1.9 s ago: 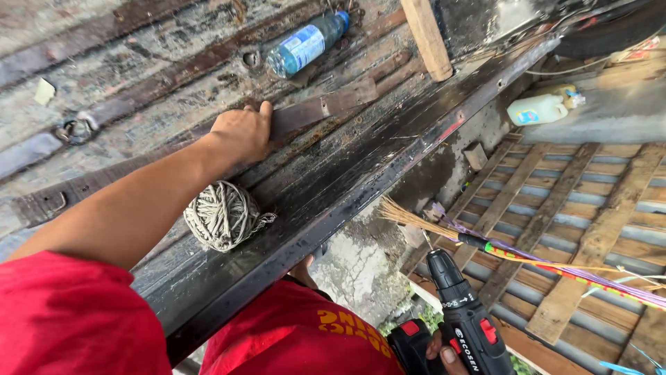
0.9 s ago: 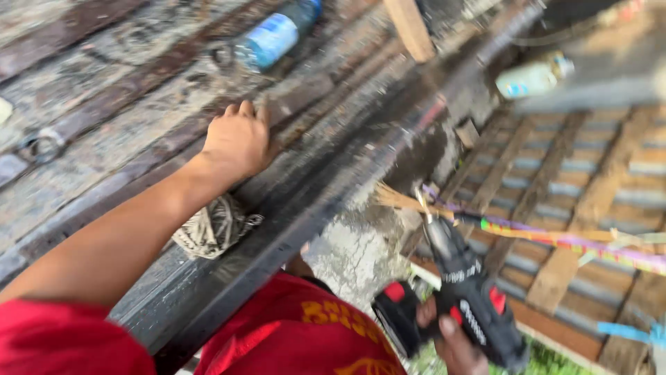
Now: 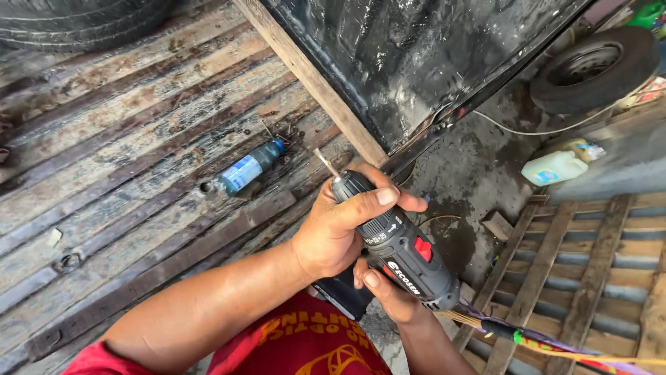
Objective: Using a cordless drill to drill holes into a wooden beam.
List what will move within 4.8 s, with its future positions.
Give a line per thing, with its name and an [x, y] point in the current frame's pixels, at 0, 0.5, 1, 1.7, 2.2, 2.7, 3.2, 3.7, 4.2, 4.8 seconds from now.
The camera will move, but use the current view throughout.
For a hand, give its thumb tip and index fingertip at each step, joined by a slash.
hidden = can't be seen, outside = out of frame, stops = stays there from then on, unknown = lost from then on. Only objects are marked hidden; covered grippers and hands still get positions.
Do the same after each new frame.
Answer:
black and red cordless drill: [406, 255] [422, 246] [420, 254] [410, 254] [475, 288] [507, 309] [490, 307] [445, 299] [458, 303] [476, 324]
short metal drill bit: [327, 162] [340, 166] [363, 174] [370, 178] [318, 148] hidden hidden hidden hidden hidden
long silver twist drill bit: hidden hidden hidden hidden hidden hidden hidden [361, 137] [413, 159] [434, 169]
left hand: [384, 192]/[386, 194] [401, 181]/[401, 186] [370, 181]/[397, 167] [401, 174]/[398, 190] [325, 153]/[308, 181] [327, 209]/[328, 203] [354, 181]/[358, 177] [356, 130]/[359, 110] [409, 152]/[416, 131] [420, 152]/[435, 129]
right hand: [371, 273]/[373, 233] [387, 268]/[374, 250] [389, 272]/[383, 227] [377, 276]/[383, 237] [437, 302]/[429, 263] [470, 323]/[465, 299] [453, 319]/[452, 291] [406, 305]/[412, 268] [419, 315]/[426, 264] [430, 335]/[435, 270]

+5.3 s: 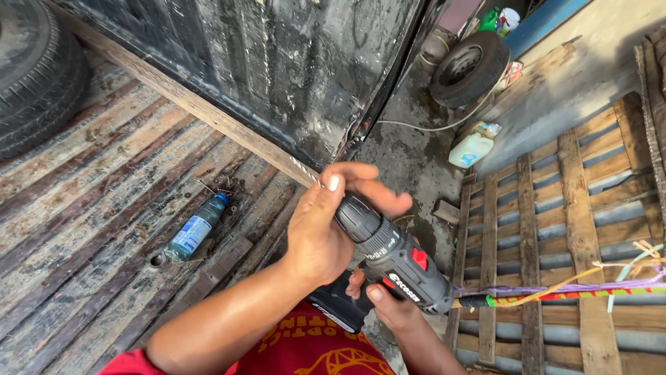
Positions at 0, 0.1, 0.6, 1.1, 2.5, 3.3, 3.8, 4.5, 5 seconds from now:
black and red cordless drill: [404, 269] [408, 271] [404, 291] [401, 288] [408, 282] [422, 290] [484, 350] outside outside
long dark brown wooden beam: [187, 297] [187, 297] [187, 297] [187, 297] hidden [172, 254] hidden outside outside
long silver twist drill bit: [310, 175] [310, 170] [328, 174] [327, 172] [352, 167] [368, 192] [436, 217] outside outside
left hand: [334, 178]/[374, 173] [328, 175]/[378, 179] [351, 182]/[394, 213] [351, 175]/[385, 222] [240, 197]/[294, 147] [174, 278]/[161, 260] outside [522, 373]/[516, 342] outside/[514, 342]
right hand: [373, 291]/[363, 270] [377, 296]/[366, 263] [356, 302]/[354, 269] [356, 292]/[357, 282] [363, 293]/[359, 251] [388, 307]/[382, 267] [442, 362]/[442, 304] outside outside

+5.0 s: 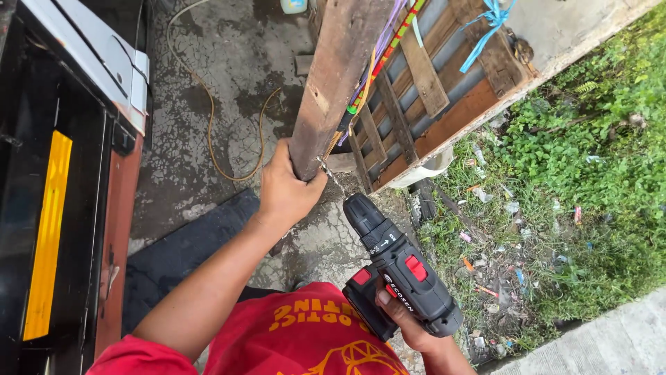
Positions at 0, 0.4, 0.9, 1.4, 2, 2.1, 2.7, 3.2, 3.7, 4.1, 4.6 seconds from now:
black and red cordless drill: [408, 274] [405, 273] [411, 275] [415, 269] [411, 272] [409, 268] [403, 266] [403, 259] [395, 254] [396, 246] [396, 257]
long dark brown wooden beam: [310, 151] [303, 156] [317, 159] [324, 161] [320, 160] [317, 163] [308, 166] [307, 168] [298, 185] [289, 188] [254, 201]
long silver twist drill bit: [332, 175] [326, 180] [337, 185] [346, 180] [341, 181] [338, 183] [328, 184] [327, 184] [316, 194] [314, 193] [294, 209]
left hand: [321, 168]/[301, 144] [318, 170]/[297, 148] [325, 174]/[305, 147] [331, 182]/[312, 151] [329, 177]/[306, 150] [327, 178]/[302, 150] [318, 180]/[293, 154] [316, 181]/[292, 158] [309, 202]/[280, 181] [304, 206]/[274, 182] [309, 290]/[280, 245]
right hand: [380, 295]/[383, 280] [380, 296]/[380, 281] [382, 293]/[380, 269] [384, 287]/[385, 271] [380, 288]/[382, 272] [378, 288]/[405, 261] [373, 286]/[373, 263] [376, 282]/[374, 258] [376, 279]/[396, 250] [377, 277]/[377, 251] [371, 278]/[373, 269]

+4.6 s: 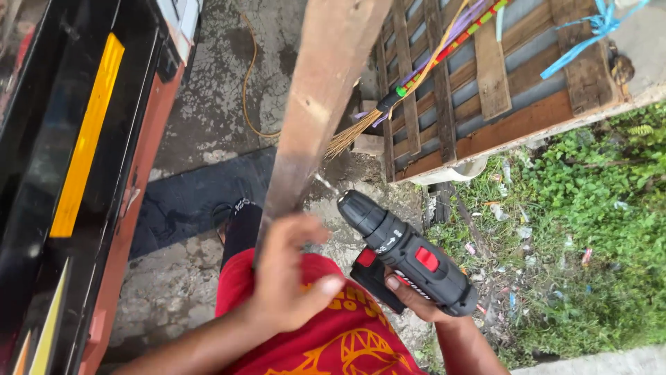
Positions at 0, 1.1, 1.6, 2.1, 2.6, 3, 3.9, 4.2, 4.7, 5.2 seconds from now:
black and red cordless drill: [419, 264] [366, 246] [369, 249] [380, 239] [370, 252] [367, 258] [369, 273] [373, 299] [370, 264] [386, 255]
long dark brown wooden beam: [292, 167] [192, 176] [215, 134] [225, 142] [218, 148] [212, 152] [261, 174] [243, 211] [249, 185] [192, 172]
long silver twist drill bit: [326, 184] [260, 186] [271, 192] [272, 193] [273, 194] [276, 197] [283, 203] [282, 222] [282, 192] [220, 167]
left hand: [333, 277]/[311, 221] [250, 261]/[230, 244] [263, 202]/[269, 152] [286, 230]/[284, 180] [280, 236]/[275, 185] [272, 205]/[280, 165] [268, 203]/[224, 137] [264, 237]/[225, 196] [262, 204]/[238, 183] [219, 182]/[191, 171]
right hand: [387, 277]/[392, 268] [342, 267]/[342, 258] [349, 267]/[350, 260] [355, 266]/[356, 254] [350, 269]/[349, 257] [348, 275]/[350, 268] [351, 284]/[351, 271] [360, 304]/[359, 277] [346, 282]/[344, 264] [360, 284]/[359, 267]

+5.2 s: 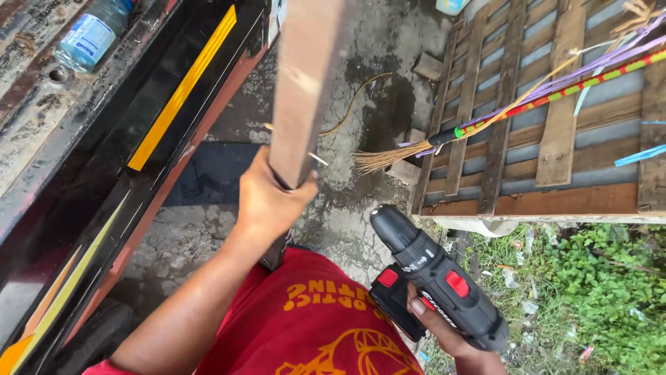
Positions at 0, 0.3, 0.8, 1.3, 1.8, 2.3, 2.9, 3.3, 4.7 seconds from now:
black and red cordless drill: [445, 285] [430, 266] [427, 262] [432, 280] [449, 271] [444, 270] [436, 266] [437, 273] [446, 280]
long dark brown wooden beam: [291, 156] [311, 165] [334, 185] [340, 196] [378, 182] [381, 180] [369, 179] [374, 184] [387, 194]
long silver twist drill bit: [316, 158] [336, 174] hidden hidden hidden hidden hidden hidden hidden
left hand: [313, 172]/[290, 155] [326, 186]/[303, 165] [343, 205]/[319, 182] [342, 232]/[337, 206] [385, 213]/[385, 182] [389, 210]/[388, 177] [380, 209]/[375, 178] [376, 218]/[377, 196] [384, 221]/[378, 186]
right hand: [413, 305]/[414, 288] [400, 290]/[400, 262] [396, 284]/[393, 259] [402, 297]/[400, 281] [427, 294]/[450, 262] [419, 293]/[450, 274] [418, 280]/[437, 248] [409, 292]/[413, 276] [417, 295]/[423, 279]

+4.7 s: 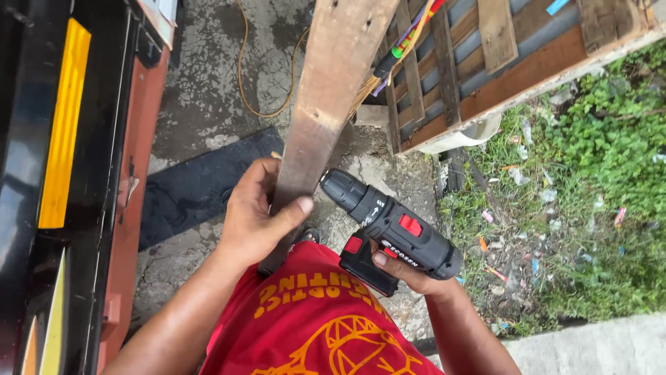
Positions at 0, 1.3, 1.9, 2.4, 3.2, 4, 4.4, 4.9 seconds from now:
black and red cordless drill: [401, 230] [496, 254] [531, 241] [536, 199] [533, 206] [533, 209] [529, 226] [539, 223]
long dark brown wooden beam: [302, 172] [473, 158] [492, 130] [466, 106] [459, 110] [453, 111] [445, 130] [440, 127]
left hand: [306, 201]/[293, 167] [470, 177]/[468, 146] [485, 153]/[479, 129] [473, 138]/[476, 127] [467, 142]/[469, 130] [463, 145]/[464, 134] [445, 155]/[447, 141] [445, 153]/[439, 143]
right hand: [376, 257]/[378, 239] [468, 257]/[477, 241] [500, 249]/[503, 233] [503, 211]/[494, 196] [500, 220]/[495, 206] [501, 223]/[499, 212] [493, 238]/[493, 229] [504, 234]/[504, 219]

